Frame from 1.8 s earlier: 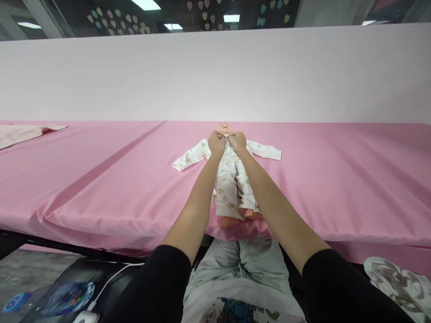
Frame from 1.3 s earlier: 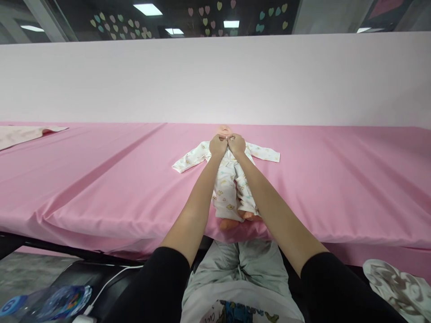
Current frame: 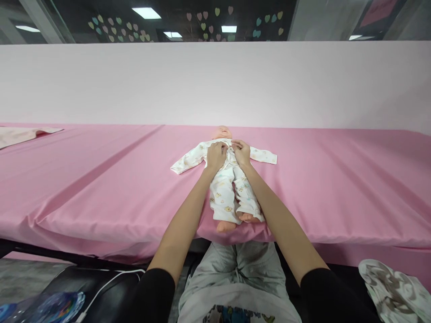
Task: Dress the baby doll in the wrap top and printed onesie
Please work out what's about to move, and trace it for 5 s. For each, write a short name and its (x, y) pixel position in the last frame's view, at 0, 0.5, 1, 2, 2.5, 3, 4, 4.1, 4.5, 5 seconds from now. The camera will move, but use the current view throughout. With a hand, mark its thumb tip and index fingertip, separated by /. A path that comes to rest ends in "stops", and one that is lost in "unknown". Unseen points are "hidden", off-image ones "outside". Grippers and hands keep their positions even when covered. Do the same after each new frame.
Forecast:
right hand: (233, 145)/(231, 142) (232, 145)/(230, 141) (230, 146)/(230, 142) (228, 149)/(229, 142) (229, 147)/(227, 144) (228, 149)/(224, 147) (242, 155)/(237, 156) (238, 156)/(233, 157) (233, 160)/(232, 159) (237, 156)/(233, 156)

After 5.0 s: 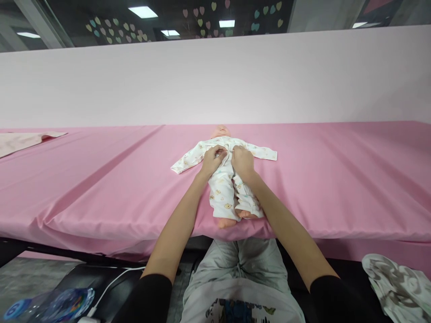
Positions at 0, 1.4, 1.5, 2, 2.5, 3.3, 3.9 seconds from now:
right hand: (237, 154)/(232, 153) (228, 155)/(228, 156) (228, 155)/(228, 156) (228, 156)/(228, 156) (226, 153)/(228, 155) (228, 153)/(226, 155) (229, 155)/(224, 153)

